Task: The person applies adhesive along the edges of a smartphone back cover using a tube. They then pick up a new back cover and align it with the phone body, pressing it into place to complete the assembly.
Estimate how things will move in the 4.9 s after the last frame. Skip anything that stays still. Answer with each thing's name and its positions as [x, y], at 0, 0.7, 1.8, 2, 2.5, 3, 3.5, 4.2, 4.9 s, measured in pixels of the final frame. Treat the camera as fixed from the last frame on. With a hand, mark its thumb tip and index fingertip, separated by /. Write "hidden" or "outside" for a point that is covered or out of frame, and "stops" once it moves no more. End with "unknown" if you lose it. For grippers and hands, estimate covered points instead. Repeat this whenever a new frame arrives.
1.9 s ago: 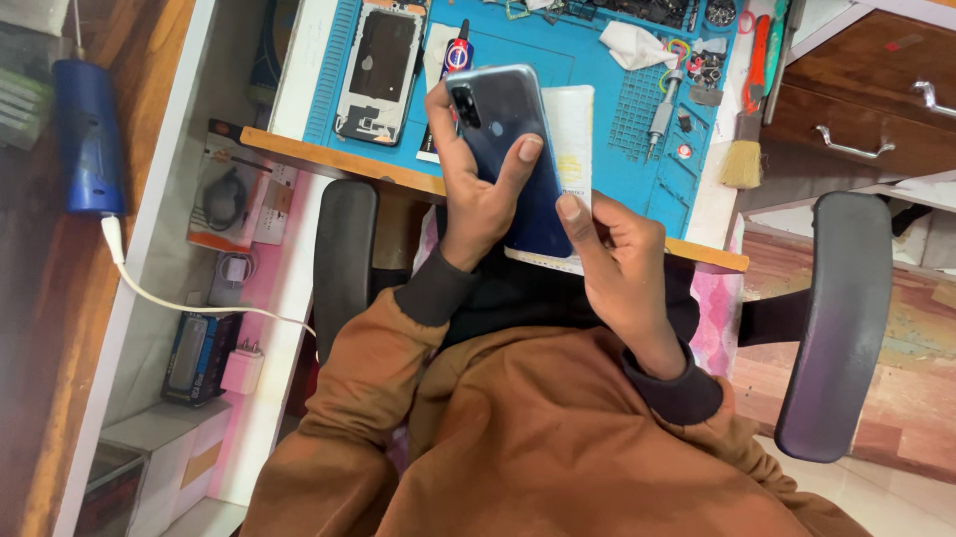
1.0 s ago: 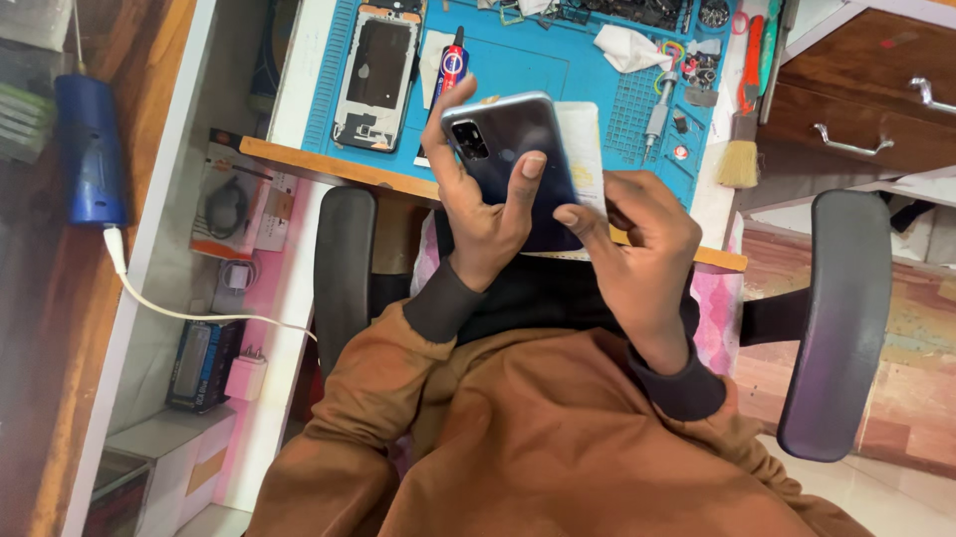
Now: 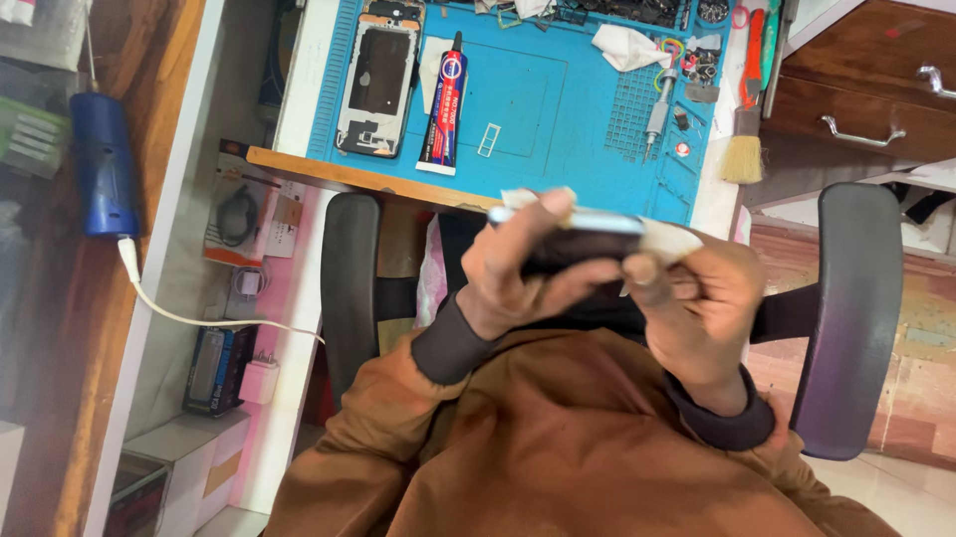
blue smartphone with white backing sheet: [580, 239] [634, 248] [671, 276] [684, 285] [680, 219] [679, 228] [673, 203] [676, 193] [624, 164]
left hand: [615, 269]/[547, 204] [646, 281]/[614, 208] [600, 294]/[609, 244] [608, 300]/[610, 263] [658, 255]/[656, 189] [655, 314]/[649, 174] [643, 332]/[636, 170] [660, 318]/[646, 182] [620, 208]/[586, 97]
right hand: [638, 264]/[625, 245] [690, 273]/[655, 241] [738, 304]/[689, 281] [739, 318]/[694, 278] [782, 170]/[712, 187] [775, 136]/[708, 160] [750, 121]/[701, 132] [736, 115]/[696, 113] [674, 194]/[650, 124]

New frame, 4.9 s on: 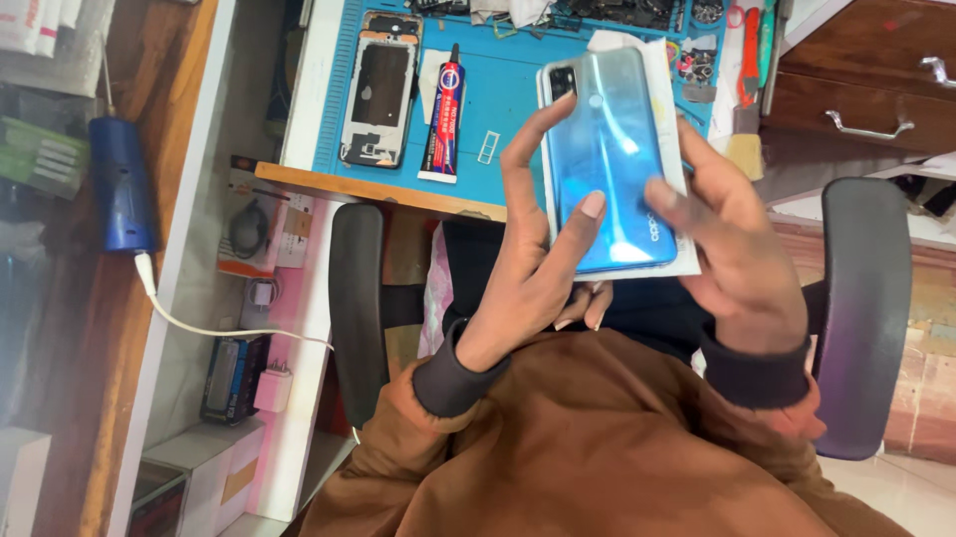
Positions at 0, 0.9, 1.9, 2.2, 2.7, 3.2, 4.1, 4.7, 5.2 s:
blue smartphone with white backing sheet: [609, 161] [602, 169] [640, 204] [631, 210] [611, 214] [597, 196] [618, 202] [615, 203] [609, 207]
left hand: [604, 204]/[567, 98] [575, 285]/[585, 137] [589, 193]/[586, 148] [565, 191]/[568, 154] [545, 158]/[558, 125] [572, 184]/[538, 103] [604, 218]/[575, 130] [602, 224]/[590, 134] [604, 220]/[586, 140]
right hand: [660, 189]/[637, 121] [629, 262]/[624, 145] [629, 310]/[667, 164] [617, 313]/[651, 172] [599, 312]/[631, 180] [593, 307]/[628, 168] [648, 198]/[635, 160] [648, 204]/[634, 155] [647, 191]/[624, 178]

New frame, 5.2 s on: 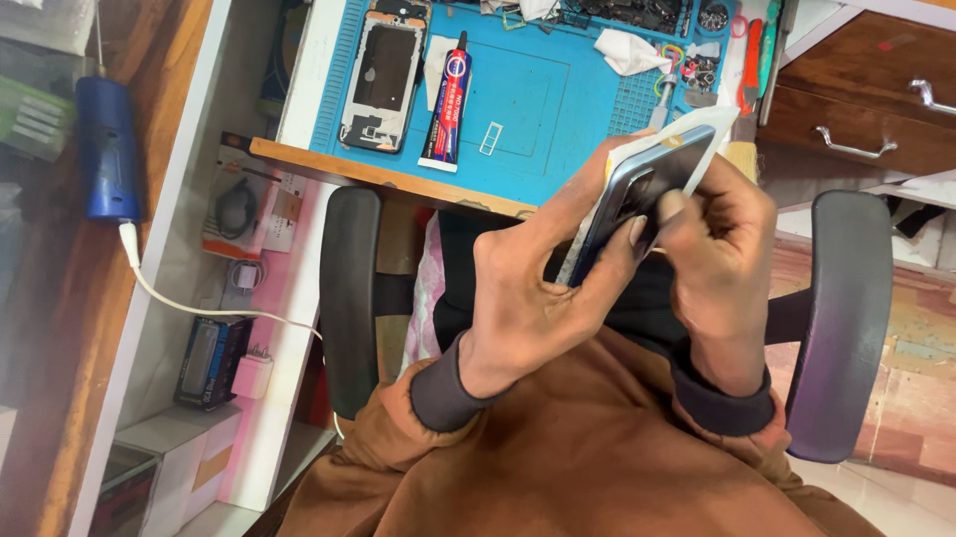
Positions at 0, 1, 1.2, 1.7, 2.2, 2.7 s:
blue smartphone with white backing sheet: [635, 206] [633, 199] [630, 198] [629, 203] [630, 215] [607, 198]
left hand: [633, 219]/[625, 134] [627, 214]/[608, 126] [624, 210]/[602, 127] [624, 215]/[603, 138] [624, 209]/[595, 113] [604, 167]/[564, 93]
right hand: [672, 192]/[647, 177] [662, 198]/[647, 172] [659, 202]/[645, 171] [658, 193]/[645, 172] [647, 186]/[648, 159] [642, 193]/[638, 172]

